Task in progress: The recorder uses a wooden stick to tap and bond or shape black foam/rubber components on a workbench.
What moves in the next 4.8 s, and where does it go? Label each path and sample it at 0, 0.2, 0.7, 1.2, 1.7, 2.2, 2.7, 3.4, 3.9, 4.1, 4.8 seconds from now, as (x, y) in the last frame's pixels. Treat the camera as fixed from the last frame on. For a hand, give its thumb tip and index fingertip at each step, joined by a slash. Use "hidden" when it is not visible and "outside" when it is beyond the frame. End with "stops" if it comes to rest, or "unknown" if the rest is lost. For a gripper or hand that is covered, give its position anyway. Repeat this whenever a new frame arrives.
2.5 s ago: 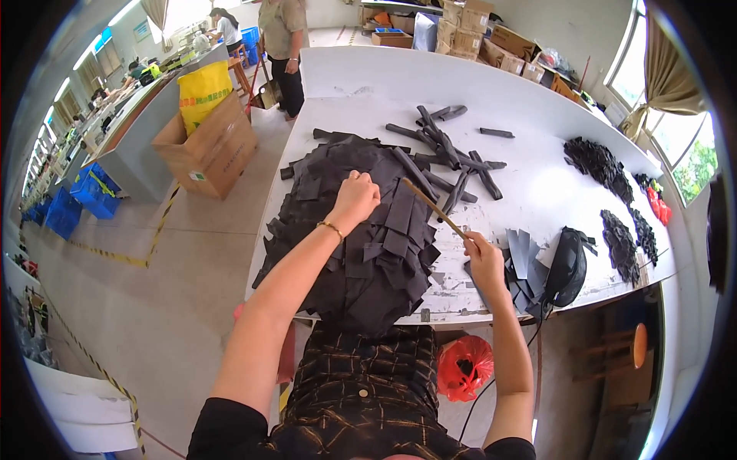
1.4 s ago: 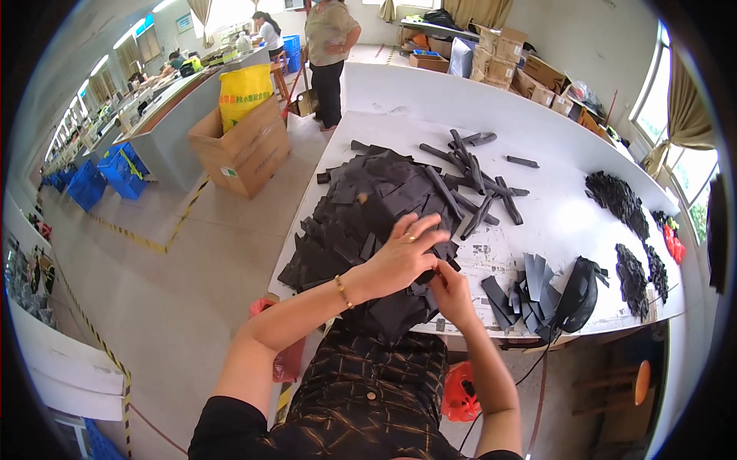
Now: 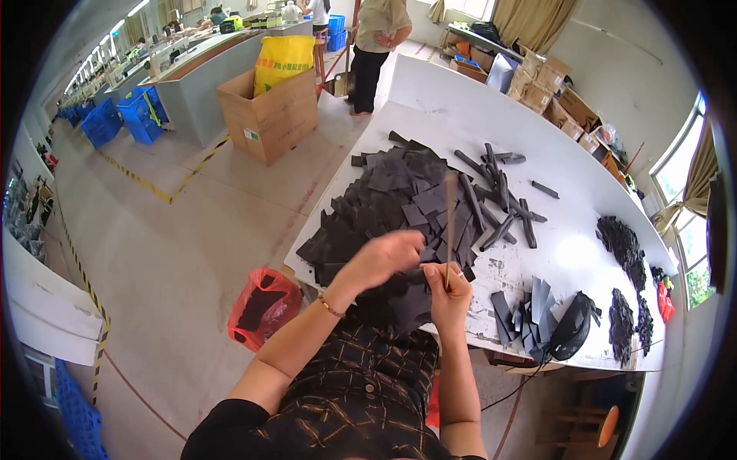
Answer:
wooden stick: (449, 230) (487, 213) (457, 232) (565, 236) (521, 252) (481, 291) (471, 291) (450, 277) (406, 261) (397, 293) (395, 307)
black fabric sleeve: (424, 262) (429, 280) (415, 298) (455, 297) (521, 195) (521, 195) (521, 195) hidden hidden hidden hidden
black fabric sleeve: hidden hidden hidden hidden hidden hidden (438, 216) (437, 222) (399, 253) (393, 262) (386, 244)
left hand: (422, 253)/(424, 245) (431, 292)/(428, 303) (411, 292)/(407, 310) (413, 341)/(405, 356) (421, 250)/(419, 248) (464, 240)/(452, 228) (448, 211)/(438, 218) (452, 241)/(442, 252) (413, 254)/(424, 261) (393, 232)/(404, 242) (405, 239)/(406, 237)
right hand: (430, 269)/(427, 271) (454, 259)/(451, 261) (428, 280)/(427, 285) (510, 251)/(500, 252) (522, 249)/(510, 256) (482, 327)/(482, 325) (472, 330)/(473, 325) (453, 313)/(459, 302) (419, 305)/(423, 293) (404, 327)/(405, 329) (406, 360)/(404, 364)

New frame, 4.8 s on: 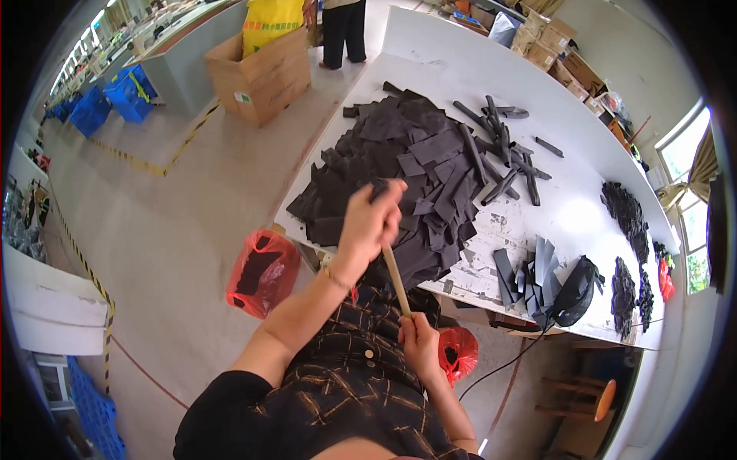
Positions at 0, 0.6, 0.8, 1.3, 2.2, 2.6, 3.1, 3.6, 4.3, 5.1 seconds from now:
wooden stick: (391, 264) (414, 267) (410, 261) (403, 192) (443, 188) (425, 202) (431, 205) (507, 146) (483, 169) (488, 179)
black fabric sleeve: (379, 195) (410, 192) (401, 183) (402, 239) (400, 271) (402, 278) (407, 275) hidden hidden hidden
left hand: (400, 190)/(401, 189) (363, 157)/(388, 172) (402, 152)/(412, 166) (402, 156)/(414, 169) (421, 228)/(419, 231) (415, 238)/(414, 243) (419, 286)/(425, 279) (413, 285)/(419, 291) (424, 285)/(431, 294) (388, 196)/(419, 193)
right hand: (404, 322)/(402, 325) (433, 314)/(427, 324) (422, 321)/(416, 330) (402, 259)/(408, 250) (428, 248)/(431, 252) (422, 263)/(428, 268) (431, 262)/(436, 269) (495, 186)/(509, 181) (484, 204)/(484, 205) (444, 231)/(441, 231)

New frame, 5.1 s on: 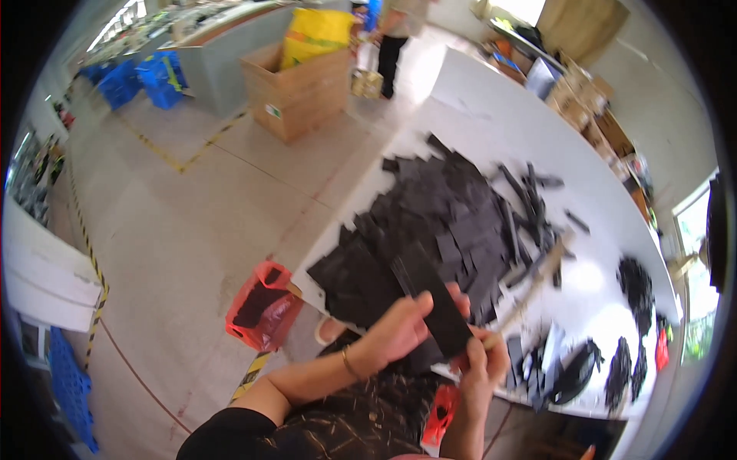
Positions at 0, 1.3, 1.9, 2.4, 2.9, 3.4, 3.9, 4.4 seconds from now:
wooden stick: (530, 290) (265, 364) (347, 150) (428, 244) (468, 295) (429, 323) (409, 312) (401, 348)
black fabric sleeve: (434, 301) (404, 302) (408, 309) (382, 279) (352, 245) (384, 252) (401, 299) (398, 312)
left hand: (427, 296)/(457, 291) (406, 296)/(419, 294) (407, 306)/(421, 303) (403, 304)/(410, 300) (347, 228)/(362, 228) (386, 237)/(398, 237) (416, 299)/(436, 296) (398, 280)/(409, 294)
right hand: (474, 337)/(470, 334) (335, 386)/(327, 374) (426, 229)/(421, 199) (300, 313)/(267, 294) (473, 360)/(472, 347) (447, 374)/(447, 362) (420, 351)/(424, 341) (400, 387)/(399, 390)

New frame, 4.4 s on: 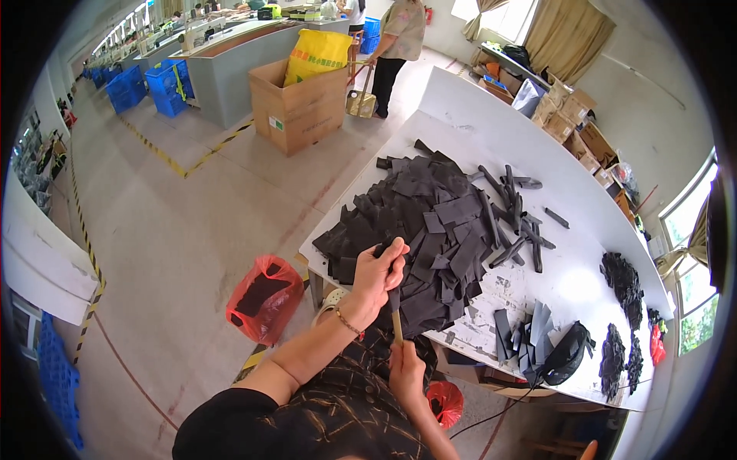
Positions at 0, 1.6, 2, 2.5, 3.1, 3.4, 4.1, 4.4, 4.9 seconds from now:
wooden stick: (395, 308) (542, 258) (523, 271) (472, 263) (566, 218) (491, 278) (437, 282) (435, 268) (402, 255)
black fabric sleeve: (391, 267) (459, 292) (450, 300) (438, 302) (551, 201) hidden hidden hidden hidden
black fabric sleeve: hidden hidden hidden hidden hidden hidden (414, 173) (424, 211) (399, 250)
left hand: (391, 235)/(401, 248) (449, 307)/(450, 309) (444, 298)/(443, 301) (441, 292)/(442, 293) (468, 268)/(458, 264) (466, 269)/(457, 260) (423, 190)/(416, 195) (438, 229)/(429, 235) (405, 249)/(420, 261)
right hand: (396, 347)/(395, 351) (474, 287)/(486, 286) (468, 294)/(470, 297) (441, 305)/(442, 309) (540, 244)/(533, 249) (486, 313)/(478, 318) (449, 330)/(450, 322) (442, 310)/(444, 297) (408, 304)/(412, 291)

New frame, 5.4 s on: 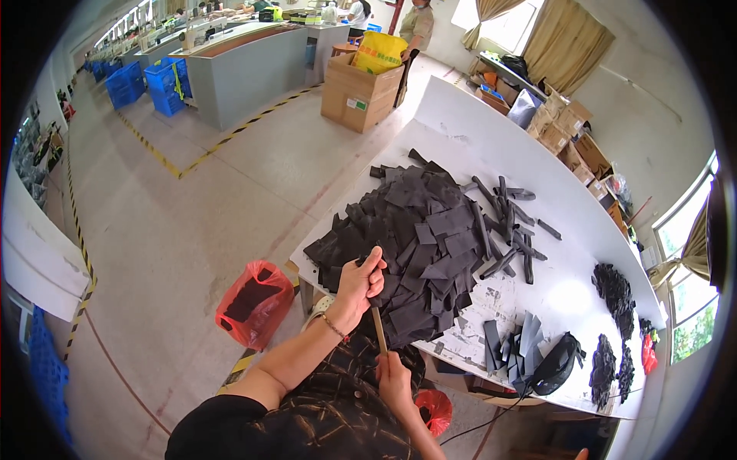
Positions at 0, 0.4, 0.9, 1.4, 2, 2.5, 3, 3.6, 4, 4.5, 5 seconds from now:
wooden stick: (377, 316) (392, 303) (397, 360) (487, 287) (438, 262) (450, 264) (555, 218) (466, 293) (400, 304) (404, 272) (370, 313)
black fabric sleeve: (372, 274) (389, 253) (377, 276) (392, 349) (405, 320) (405, 325) (532, 187) hidden hidden hidden hidden
black fabric sleeve: hidden hidden hidden hidden hidden hidden hidden (423, 231) (383, 218) (397, 270) (370, 275)
left hand: (374, 249)/(381, 268) (369, 224)/(392, 234) (375, 216)/(385, 224) (341, 190)/(365, 196) (425, 283)/(425, 290) (417, 283)/(420, 287) (439, 290)/(438, 283) (417, 228)/(419, 231) (386, 220)/(390, 221) (403, 286)/(404, 280) (367, 240)/(372, 248)
right hand: (384, 358)/(380, 361) (396, 357)/(388, 361) (405, 408)/(409, 411) (419, 343)/(421, 347) (419, 312)/(421, 326) (424, 312)/(421, 324) (529, 252)/(533, 250) (458, 342)/(453, 338) (404, 356)/(401, 351) (410, 326)/(415, 313) (375, 353)/(372, 350)

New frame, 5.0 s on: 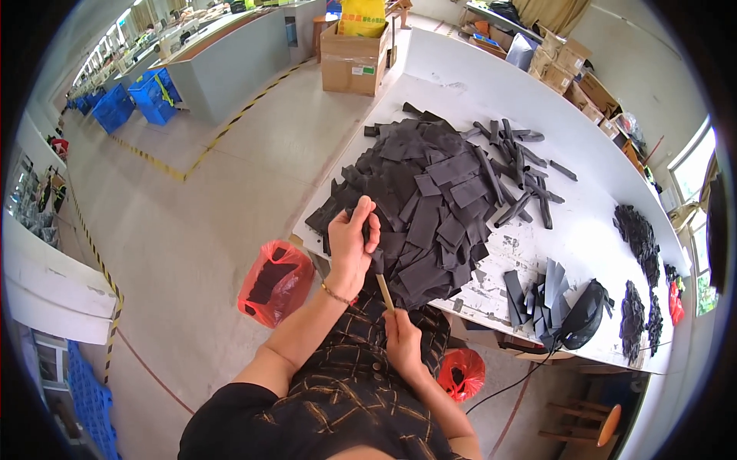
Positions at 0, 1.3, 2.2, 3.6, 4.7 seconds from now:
wooden stick: (380, 276) (580, 190) (502, 197) (456, 249) (399, 270)
black fabric sleeve: (371, 236) (473, 262) (432, 258) hidden hidden
black fabric sleeve: hidden hidden hidden (440, 152) (390, 226)
left hand: (362, 200)/(370, 207) (440, 286)/(437, 305) (432, 219)/(438, 225) (453, 165)/(444, 168) (392, 202)/(398, 216)
right hand: (390, 317)/(388, 315) (509, 228)/(500, 233) (450, 243)/(451, 247) (464, 300)/(466, 296) (405, 319)/(407, 321)

